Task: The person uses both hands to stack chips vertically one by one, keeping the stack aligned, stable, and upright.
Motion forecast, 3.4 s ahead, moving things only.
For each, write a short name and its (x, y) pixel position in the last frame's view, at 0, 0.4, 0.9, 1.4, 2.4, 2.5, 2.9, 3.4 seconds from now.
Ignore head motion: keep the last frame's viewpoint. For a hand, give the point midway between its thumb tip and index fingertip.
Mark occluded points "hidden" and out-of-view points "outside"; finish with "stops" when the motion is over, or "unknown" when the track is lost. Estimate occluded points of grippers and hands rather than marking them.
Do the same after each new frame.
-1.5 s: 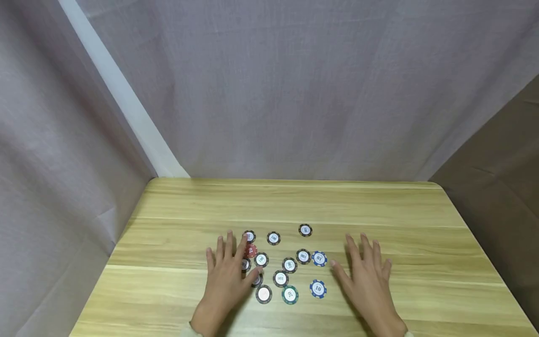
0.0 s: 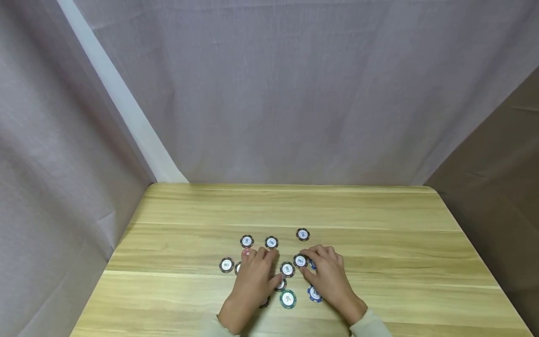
left hand: (289, 262) (296, 268) (294, 271) (290, 275) (297, 268) (297, 267) (299, 265) (281, 259)
right hand: (309, 259) (308, 262) (306, 263) (304, 265) (301, 266) stops

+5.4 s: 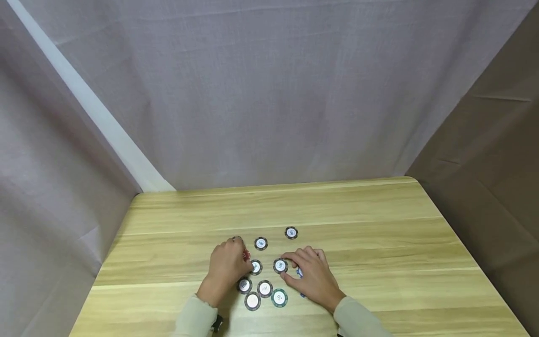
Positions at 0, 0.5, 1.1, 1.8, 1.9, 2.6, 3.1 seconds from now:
red poker chip: (245, 255) (250, 257) (266, 262) (279, 266) stops
left hand: (253, 257) (256, 259) (273, 266) (287, 265) stops

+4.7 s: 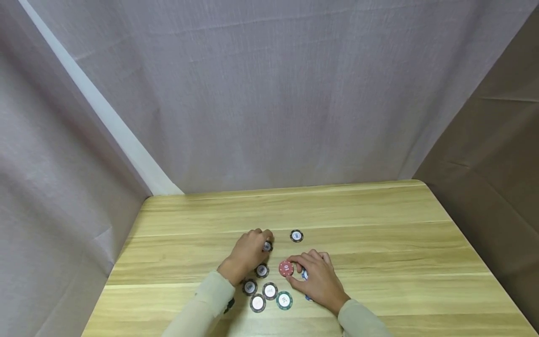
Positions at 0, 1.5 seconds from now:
black poker chip: (267, 246) (282, 266)
left hand: (278, 244) (297, 264)

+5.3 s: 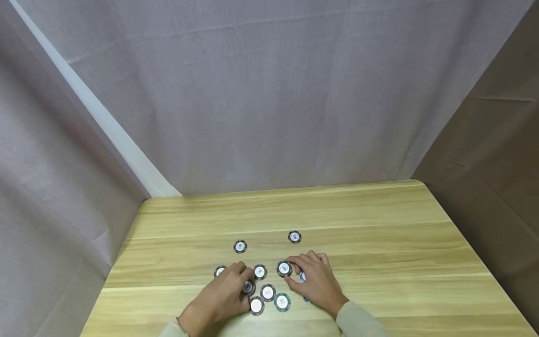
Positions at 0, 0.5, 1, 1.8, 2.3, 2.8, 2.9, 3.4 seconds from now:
black poker chip: (248, 286) (258, 276) (270, 270) (282, 266) stops
left hand: (258, 287) (270, 276) (283, 265) (293, 260) (293, 262) (280, 262) (276, 262) (272, 270)

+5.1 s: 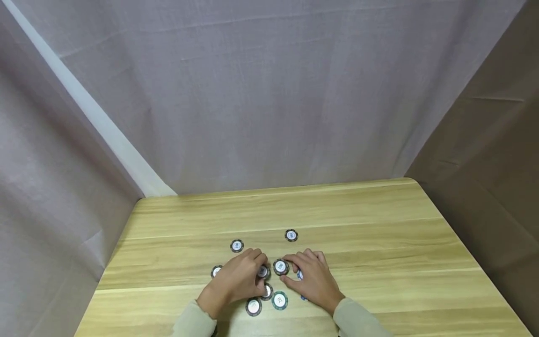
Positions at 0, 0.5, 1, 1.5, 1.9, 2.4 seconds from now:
black poker chip: (263, 271) (269, 267) (278, 265) (283, 265) stops
left hand: (272, 273) (280, 266) (289, 264) stops

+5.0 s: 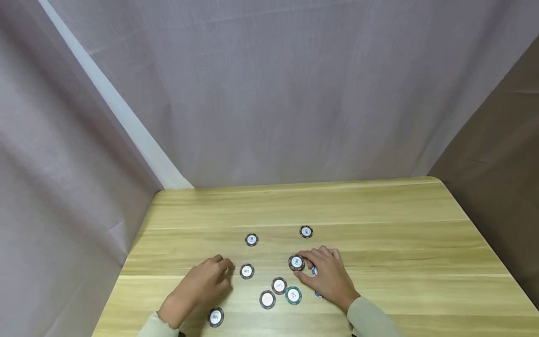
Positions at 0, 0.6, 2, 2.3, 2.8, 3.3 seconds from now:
black poker chip: (216, 317) (216, 316) (241, 293) (253, 284) (269, 275) (288, 263)
left hand: (239, 272) (235, 308) (253, 295) (264, 285) (284, 274) (302, 258)

